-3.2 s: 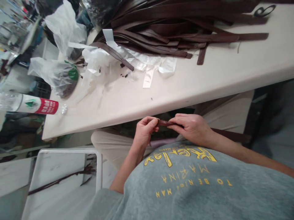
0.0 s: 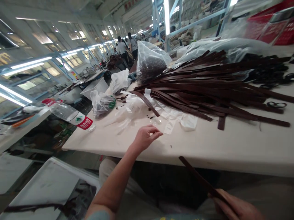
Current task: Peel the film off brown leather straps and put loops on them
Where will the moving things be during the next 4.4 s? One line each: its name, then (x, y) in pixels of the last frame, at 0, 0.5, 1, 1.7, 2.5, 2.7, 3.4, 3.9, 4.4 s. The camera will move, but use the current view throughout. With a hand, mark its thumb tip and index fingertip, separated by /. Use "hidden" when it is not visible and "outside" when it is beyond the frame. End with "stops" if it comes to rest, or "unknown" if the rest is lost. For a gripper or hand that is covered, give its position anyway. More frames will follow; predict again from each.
brown leather strap: hidden hidden (218, 182) (202, 173) outside outside (219, 213) (213, 210) (215, 211)
translucent plastic film sleeve: (170, 125) (170, 125) (176, 138) (185, 146) (188, 143) (187, 146) (173, 144) (190, 173) (188, 173)
left hand: (163, 134)/(162, 134) (169, 131)/(169, 132) (173, 160)/(173, 161) (186, 180)/(186, 176) (186, 145)/(191, 150) (187, 148)/(192, 153) (185, 166)/(187, 164) (187, 171)/(192, 169) (189, 170)/(190, 169)

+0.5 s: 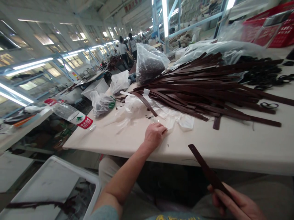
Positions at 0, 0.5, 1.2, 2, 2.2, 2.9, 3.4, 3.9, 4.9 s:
brown leather strap: hidden (213, 179) (198, 170) (226, 213) (225, 213) (212, 206) (207, 205) (210, 206) (190, 189)
translucent plastic film sleeve: (169, 124) (174, 137) (183, 145) (186, 141) (185, 144) (171, 142) (186, 170) (186, 170) (175, 172)
left hand: (168, 130)/(169, 131) (172, 158)/(171, 158) (183, 176)/(184, 173) (184, 143)/(188, 147) (184, 146)/(189, 151) (182, 162)/(184, 160) (184, 167)/(189, 166) (185, 167)/(188, 167) (189, 185)/(191, 180)

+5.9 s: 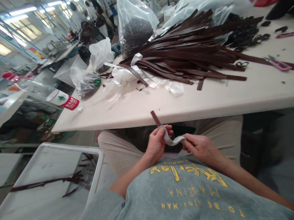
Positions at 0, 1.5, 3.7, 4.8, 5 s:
brown leather strap: (177, 141) (170, 133) hidden (181, 128) (178, 129)
left hand: (165, 127)/(168, 127) (166, 127)/(163, 120) (148, 84)/(147, 85) (135, 97)/(136, 96) (136, 95)/(135, 93)
right hand: (181, 141)/(183, 147) (175, 134)/(174, 130) unknown

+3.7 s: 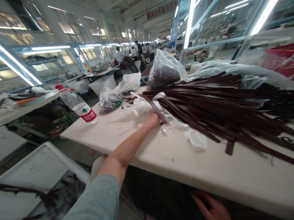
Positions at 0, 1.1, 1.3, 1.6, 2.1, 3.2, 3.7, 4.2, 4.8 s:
brown leather strap: hidden (196, 198) (193, 202) (188, 185) outside outside (177, 196) (173, 195) (175, 194)
translucent plastic film sleeve: hidden hidden hidden hidden outside outside outside outside (171, 188)
small brown leather loop: hidden (150, 128) (151, 129) (162, 159) (179, 180) (180, 193) (186, 204) (186, 207) (153, 166)
left hand: (164, 121)/(163, 121) (147, 131)/(149, 129) (150, 133)/(149, 129) (160, 161)/(160, 157) (182, 189)/(175, 177) (181, 197)/(176, 189) (188, 212)/(183, 199) (192, 218)/(185, 205) (177, 208)/(180, 197)

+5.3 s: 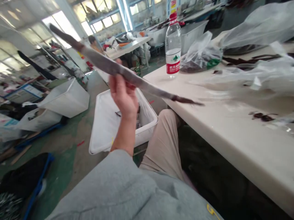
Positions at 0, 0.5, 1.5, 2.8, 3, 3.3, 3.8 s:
brown leather strap: (119, 70) (127, 107) hidden hidden hidden hidden hidden
translucent plastic film sleeve: (119, 70) (127, 107) hidden hidden hidden hidden hidden
translucent plastic film sleeve: hidden hidden outside (290, 167) outside outside outside
small brown leather loop: (79, 46) (128, 90) hidden hidden hidden hidden hidden
left hand: (115, 76)/(118, 64) (126, 99)/(122, 93) outside/(290, 121) (248, 204)/(237, 201) (246, 190)/(244, 205) (248, 194)/(245, 206) (253, 209)/(238, 202)

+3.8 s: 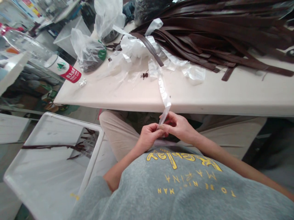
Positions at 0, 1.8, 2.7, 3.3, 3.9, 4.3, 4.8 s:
brown leather strap: hidden hidden (186, 45) (212, 104) (209, 128) (170, 118) (179, 126)
translucent plastic film sleeve: (165, 99) outside (118, 97) (170, 71) (163, 101) (148, 108) (141, 107)
left hand: (167, 130)/(165, 132) (5, 90)/outside (133, 97)/(130, 96) (176, 62)/(174, 66) (165, 102)/(163, 102) (152, 110)/(151, 109) (144, 107)/(144, 109)
right hand: (159, 125)/(160, 121) (168, 67)/(166, 65) (191, 48)/(190, 53) unknown

